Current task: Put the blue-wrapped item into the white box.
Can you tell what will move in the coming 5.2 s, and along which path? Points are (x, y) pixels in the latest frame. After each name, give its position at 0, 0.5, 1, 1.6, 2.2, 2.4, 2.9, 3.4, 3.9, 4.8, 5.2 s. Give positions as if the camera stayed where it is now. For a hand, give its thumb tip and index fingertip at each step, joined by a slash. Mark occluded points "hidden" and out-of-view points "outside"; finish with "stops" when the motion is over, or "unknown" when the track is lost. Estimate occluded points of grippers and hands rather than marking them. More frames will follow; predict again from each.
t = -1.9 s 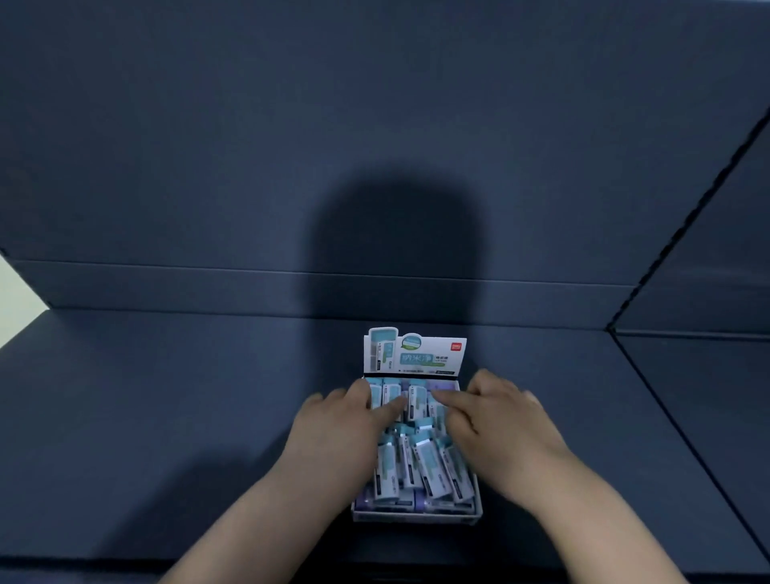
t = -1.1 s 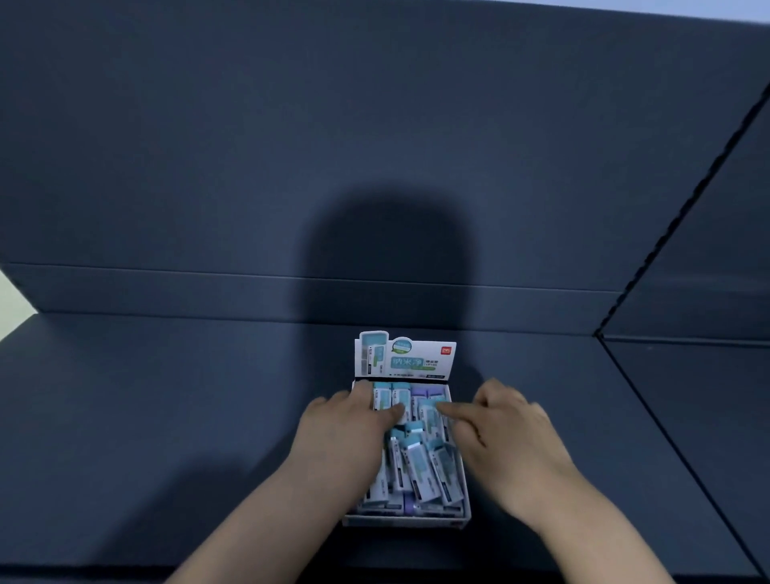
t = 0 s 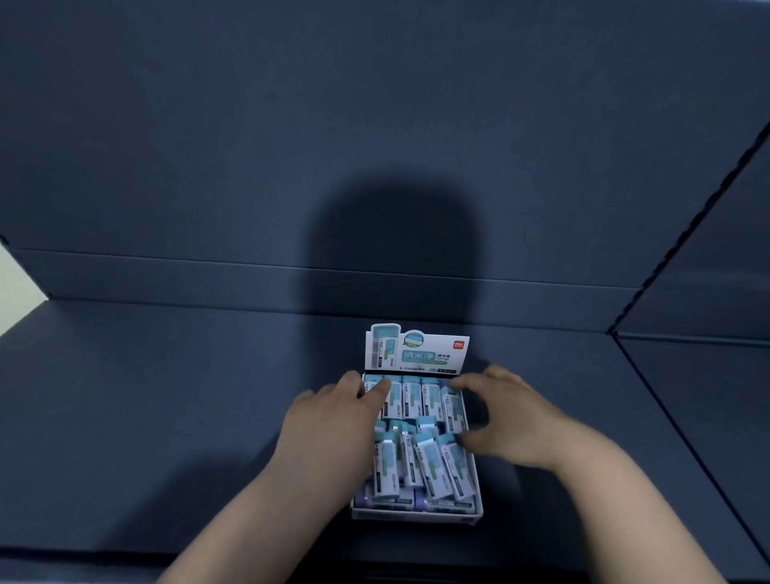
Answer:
blue eraser in white sleeve: (432, 466) (432, 466) (432, 466) (432, 466) (432, 466) (432, 466) (432, 467) (442, 474) (441, 477) (441, 421) (417, 395)
left hand: (356, 407)/(391, 345) (356, 403)/(386, 344) (351, 409)/(380, 350) (344, 414)/(379, 352) (344, 422)/(378, 357) (340, 421)/(376, 357) (337, 423)/(374, 360) (336, 422)/(371, 361) (335, 425)/(375, 362) (336, 507)/(374, 440) (400, 447)/(400, 387)
right hand: (451, 434)/(435, 375) (445, 422)/(439, 368) (450, 410)/(445, 378) (444, 479)/(443, 413) (450, 461)/(451, 424) (445, 468)/(443, 402) (423, 501)/(407, 413) (442, 448)/(436, 414) (457, 407)/(429, 378) (437, 420)/(442, 404) (429, 375)/(421, 361)

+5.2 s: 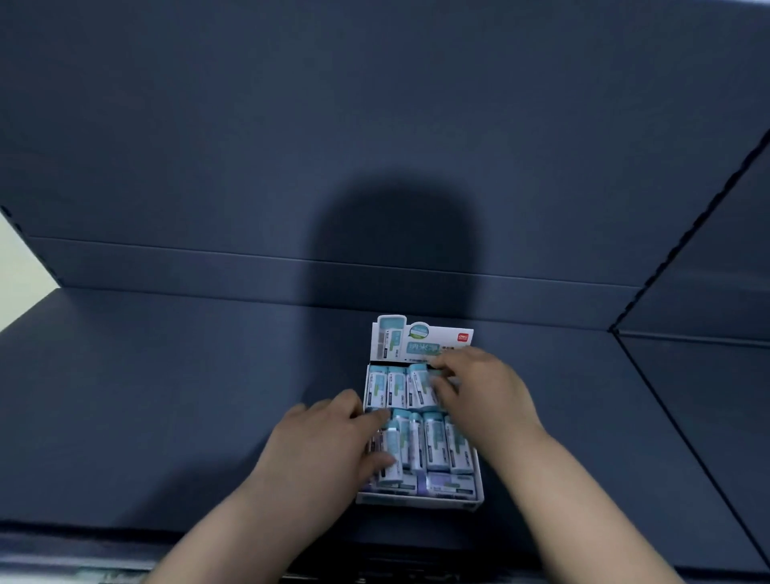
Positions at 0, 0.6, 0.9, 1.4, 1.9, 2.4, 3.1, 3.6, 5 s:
blue eraser in white sleeve: (421, 385) (422, 384) (422, 384) (422, 384) (422, 384) (422, 384) (422, 384) (421, 384) (435, 398)
blue eraser in white sleeve: (391, 452) (393, 451) (387, 450) (394, 379) (393, 381) (393, 381) (393, 381) (393, 382) (396, 409)
left hand: (404, 433)/(406, 377) (411, 465)/(406, 382) (409, 468)/(400, 387) (405, 384)/(405, 326) (326, 544)/(367, 475) (352, 496)/(396, 433) (363, 438)/(410, 387) (365, 389)/(411, 340) (390, 398)/(403, 373)
right hand: (433, 366)/(426, 352) (411, 459)/(403, 390) (399, 456)/(393, 392) (413, 466)/(417, 402) (397, 465)/(397, 441) (406, 448)/(395, 449) (415, 504)/(416, 466) (426, 387)/(443, 375) (445, 403)/(439, 381)

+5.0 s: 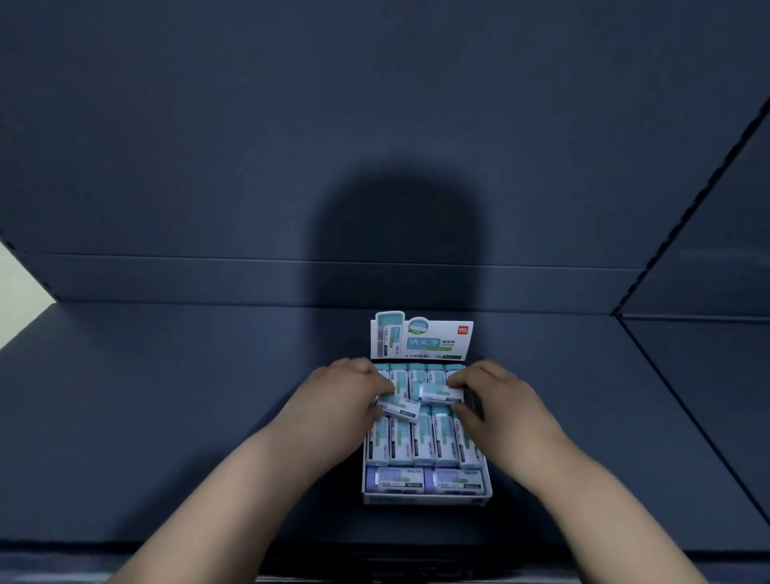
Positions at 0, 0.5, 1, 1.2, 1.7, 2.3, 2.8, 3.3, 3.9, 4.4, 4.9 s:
blue eraser in white sleeve: (438, 394) (446, 405) (452, 426) (447, 420) (439, 448) (399, 438) (453, 452) (454, 478) stops
blue eraser in white sleeve: (398, 407) (396, 411) (399, 468) (399, 478) (405, 487) (405, 487) (400, 483) (397, 479) stops
left hand: (393, 396)/(405, 370) (397, 407)/(403, 379) (393, 464)/(402, 430) (370, 451)/(378, 444) (439, 447)/(448, 414) (397, 428)/(397, 410) (451, 456)/(443, 431) (401, 459)/(374, 432) (374, 420)/(361, 379) (366, 410)/(377, 380) (363, 424)/(379, 400)
right hand: (448, 398)/(441, 376) (445, 403)/(439, 384) (450, 434)/(445, 412) (449, 431)/(441, 407) (446, 465)/(444, 448) (462, 464)/(472, 456) (455, 469)/(451, 448) (455, 484)/(453, 465) (470, 425)/(471, 407) (475, 417)/(449, 407) (480, 421)/(455, 404)

